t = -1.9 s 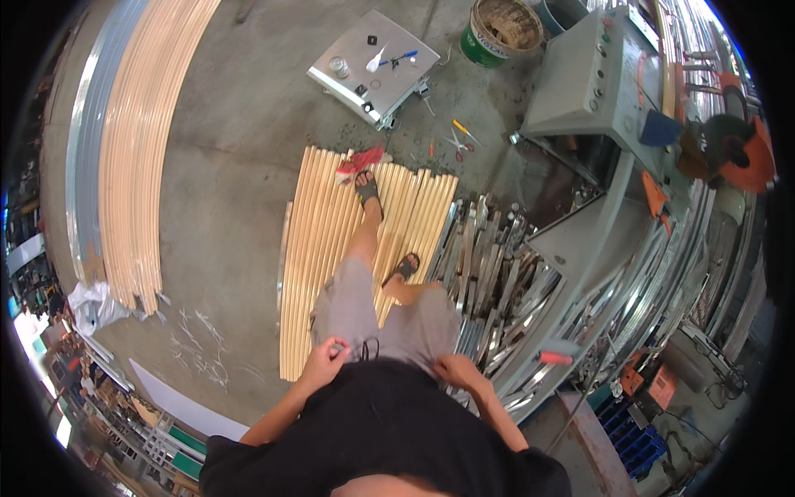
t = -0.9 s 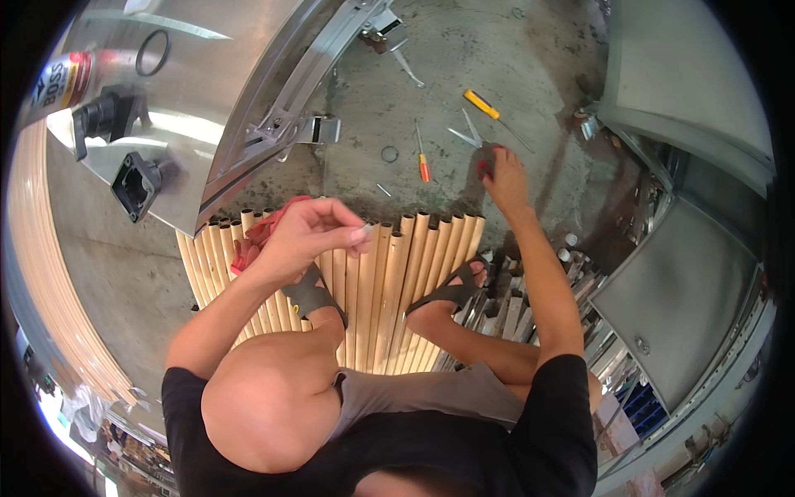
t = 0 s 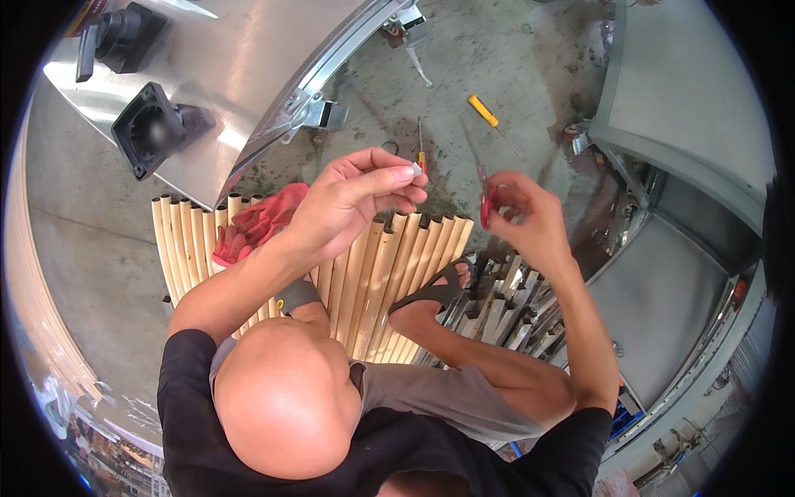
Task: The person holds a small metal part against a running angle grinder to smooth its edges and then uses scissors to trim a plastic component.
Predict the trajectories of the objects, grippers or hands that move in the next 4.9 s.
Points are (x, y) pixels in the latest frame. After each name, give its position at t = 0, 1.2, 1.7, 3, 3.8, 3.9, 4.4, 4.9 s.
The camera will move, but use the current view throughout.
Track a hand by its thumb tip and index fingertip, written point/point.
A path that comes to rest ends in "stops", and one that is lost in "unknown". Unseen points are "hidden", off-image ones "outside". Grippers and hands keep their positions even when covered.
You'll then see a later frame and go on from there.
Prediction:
red-handled scissors: (482, 180) (454, 259) (449, 263) (445, 265) (436, 254) stops
small whitish plastic piece: (416, 170) (432, 216) (426, 220) (414, 222) (402, 215) (404, 216) stops
left hand: (399, 173)/(410, 170) (405, 231)/(419, 213) (400, 230)/(418, 211) (406, 220)/(424, 209) (385, 235)/(393, 198) (383, 235)/(393, 199) (388, 227)/(405, 207) (389, 220)/(404, 201)
right hand: (489, 213)/(493, 185) (474, 282)/(489, 237) (475, 287)/(482, 243) (443, 287)/(460, 241) (457, 276)/(468, 233) (458, 275)/(468, 235) (458, 276)/(466, 233) (465, 281)/(464, 233)

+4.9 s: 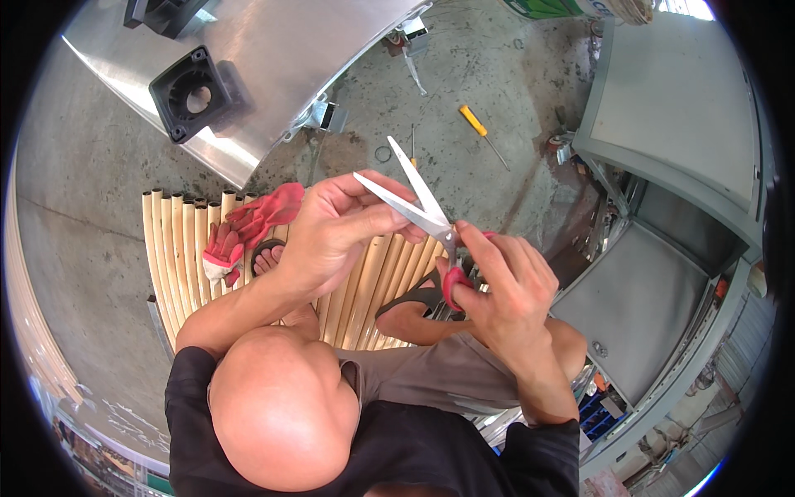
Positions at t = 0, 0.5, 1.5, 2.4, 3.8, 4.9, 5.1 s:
red-handled scissors: (447, 235) (456, 236) (469, 257) (520, 231) (523, 255) (520, 260) (511, 266)
small whitish plastic piece: (416, 210) (417, 210) (436, 231) hidden (419, 201) (417, 214) (419, 215)
black square plastic housing with round hole: (190, 94) (190, 94) (190, 94) (229, 87) (399, 221) (396, 232) (397, 230)
left hand: (397, 212)/(410, 195) (397, 215)/(405, 202) (430, 227)/(435, 221) (223, 132)/(159, 64) (367, 236)/(398, 190) (369, 233)/(397, 210) (371, 232)/(404, 210)
right hand: (461, 274)/(463, 227) (445, 282)/(460, 233) (442, 245)/(448, 234) (458, 232)/(459, 228) (430, 216)/(446, 207) (423, 230)/(441, 214) (419, 228)/(445, 227)

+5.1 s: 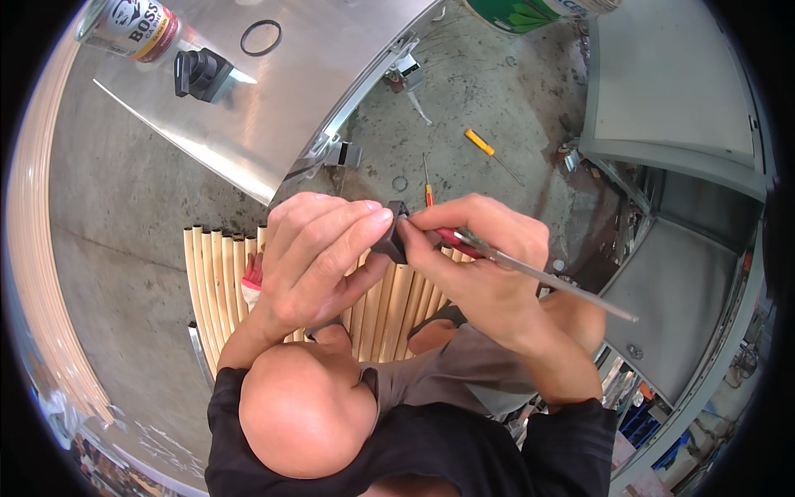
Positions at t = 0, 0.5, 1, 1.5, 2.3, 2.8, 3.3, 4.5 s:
red-handled scissors: (487, 251) (500, 229) (491, 225) (493, 223) (494, 227) (492, 228) (496, 230) (468, 232)
black square plastic housing with round hole: (393, 234) (389, 238) (391, 249) (391, 249) (391, 249) (394, 248) stops
left hand: (374, 239)/(383, 210) (376, 242)/(377, 208) (383, 249)/(386, 215) (384, 250)/(388, 218) (380, 253)/(388, 212) (381, 259)/(396, 207) (376, 260)/(397, 216) (381, 260)/(409, 226)
right hand: (405, 228)/(423, 223) (421, 228)/(430, 217) (412, 238)/(420, 228) (409, 243)/(420, 229) (420, 246)/(427, 236) (423, 246)/(428, 242) (430, 252)/(430, 245) (409, 242)/(412, 236)

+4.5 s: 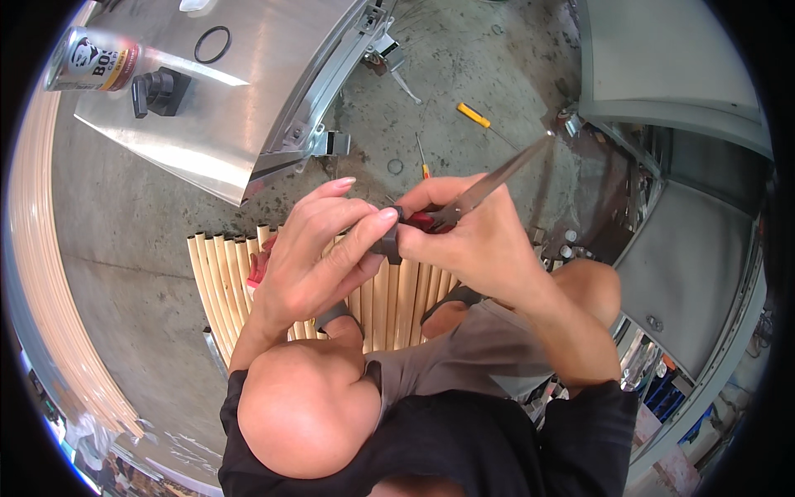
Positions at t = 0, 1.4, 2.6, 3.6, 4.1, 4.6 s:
red-handled scissors: (457, 209) (451, 228) hidden hidden hidden hidden
black square plastic housing with round hole: (390, 237) (235, 151) (235, 151) hidden hidden hidden
left hand: (371, 247)/(391, 209) (349, 275)/(352, 229) unknown
right hand: (393, 225)/(399, 219) (376, 261)/(370, 254) (461, 333)/(462, 305) outside outside outside

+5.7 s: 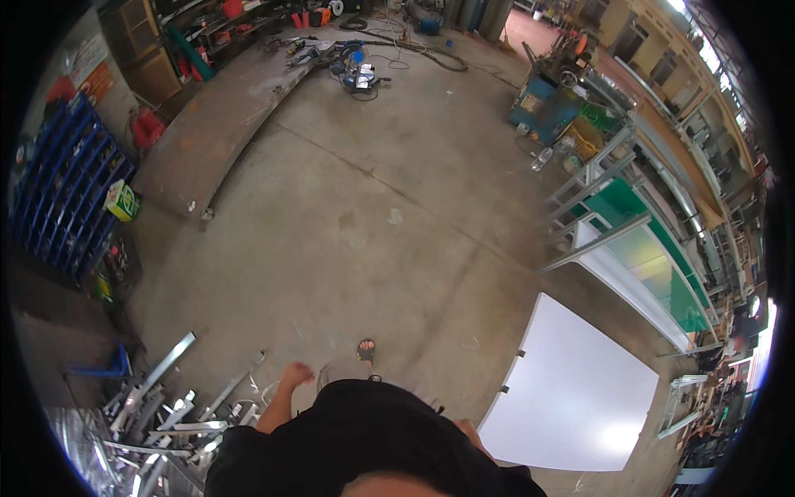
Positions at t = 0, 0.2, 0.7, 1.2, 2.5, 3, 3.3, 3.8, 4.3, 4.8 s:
left hand: (301, 379)/(298, 378) (335, 261)/(335, 262) (365, 186)/(365, 189) (386, 82)/(386, 84) (382, 19)/(381, 21) (368, 10)/(368, 12) (337, 23)/(337, 25) (317, 39)/(316, 39) stops
right hand: (445, 415)/(444, 416) (450, 385)/(448, 388) (500, 169)/(498, 171) (470, 116)/(469, 118) (395, 12)/(398, 13) (363, 10)/(364, 11) (333, 28)/(332, 29) (317, 39)/(313, 39) (320, 28)/(318, 32) (319, 28)/(318, 31)

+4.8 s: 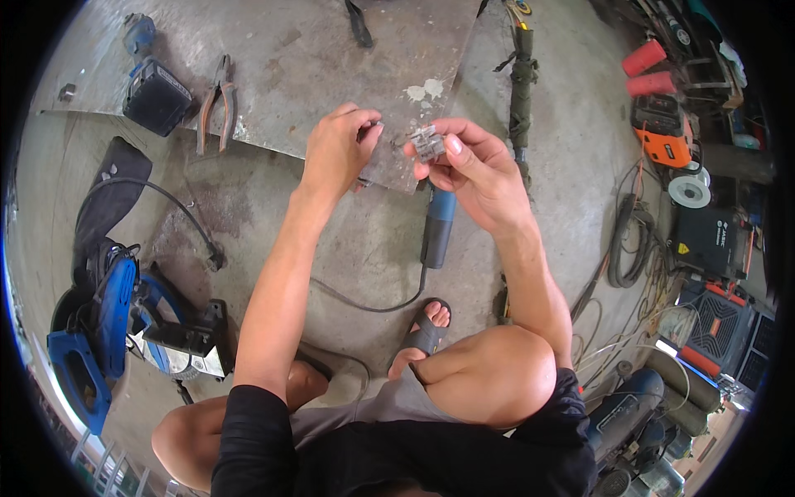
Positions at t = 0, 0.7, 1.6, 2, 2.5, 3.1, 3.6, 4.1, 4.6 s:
small shiny metal part: (427, 143) (423, 146) (402, 166) (397, 140) (394, 141) (400, 141) stops
blue angle grinder with green disc: (441, 214) (441, 214) (449, 205) (480, 213) (503, 221) (505, 223) (494, 223) (492, 225) (500, 223)
left hand: (378, 128)/(378, 119) (396, 143)/(400, 116) (397, 172)/(399, 153) (395, 146)/(398, 132) (388, 156)/(389, 135) (456, 292)/(480, 236) (473, 300)/(490, 243) (470, 301)/(481, 248) (448, 288)/(481, 256)
right hand: (453, 137)/(424, 128) (443, 141)/(428, 137) (435, 196)/(445, 201) (478, 195)/(470, 198) (518, 191)/(489, 196) (518, 191)/(493, 199) (507, 191)/(484, 199) stops

